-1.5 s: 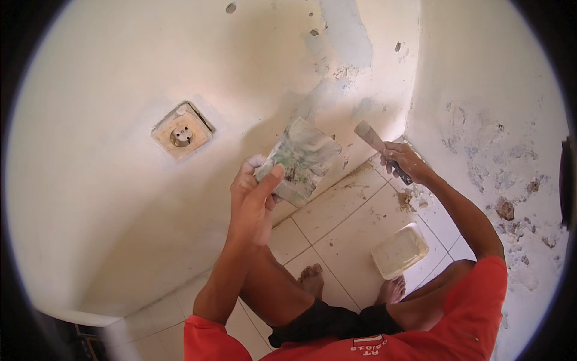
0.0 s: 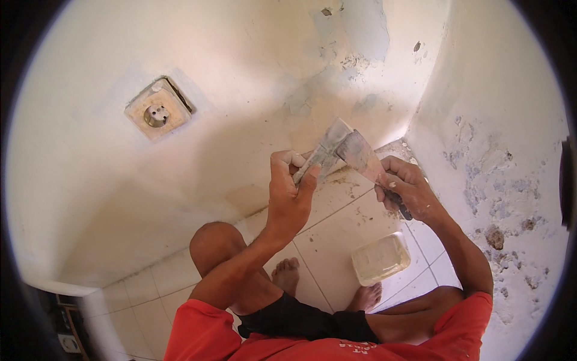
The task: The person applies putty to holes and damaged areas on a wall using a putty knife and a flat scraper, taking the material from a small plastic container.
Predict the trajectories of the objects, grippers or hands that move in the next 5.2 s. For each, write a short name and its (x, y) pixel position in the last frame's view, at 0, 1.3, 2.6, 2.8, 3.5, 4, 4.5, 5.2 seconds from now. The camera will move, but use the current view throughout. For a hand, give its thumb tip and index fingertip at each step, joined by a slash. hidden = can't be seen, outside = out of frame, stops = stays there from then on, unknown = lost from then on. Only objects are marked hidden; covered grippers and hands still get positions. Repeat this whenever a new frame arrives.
putty knife with dark handle: (376, 173) (356, 120) (302, 120) (285, 133) (283, 167) (417, 227) (402, 256) (395, 259)
flat green-stained rectangular scraper: (323, 153) (212, 153) (228, 162) (233, 159) (222, 160) (341, 190) (365, 220) (370, 220)
left hand: (315, 168)/(301, 160) (198, 179)/(176, 177) (213, 186)/(188, 178) (215, 182)/(189, 175) (207, 182)/(186, 173) (315, 195)/(312, 188) (357, 217)/(357, 221) (360, 219)/(361, 224)
right hand: (381, 172)/(377, 180) (355, 135)/(350, 115) (295, 122)/(312, 96) (279, 139)/(292, 113) (279, 178)/(283, 153) (414, 221)/(411, 220) (413, 260)/(411, 257) (397, 270)/(398, 269)

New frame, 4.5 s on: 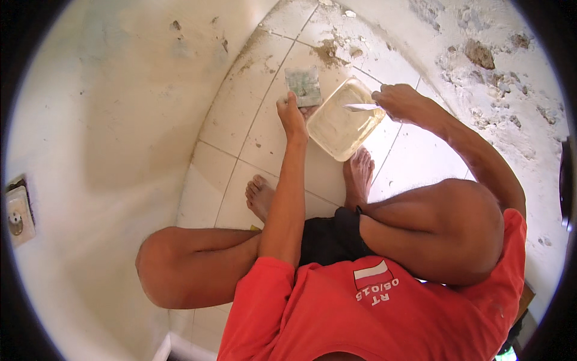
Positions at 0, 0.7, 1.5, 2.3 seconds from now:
putty knife with dark handle: (373, 106) (366, 113) (363, 110) (340, 144)
right hand: (390, 105)/(385, 103) (377, 126)/(377, 124) (370, 122)/(368, 121) (353, 155)/(348, 147)

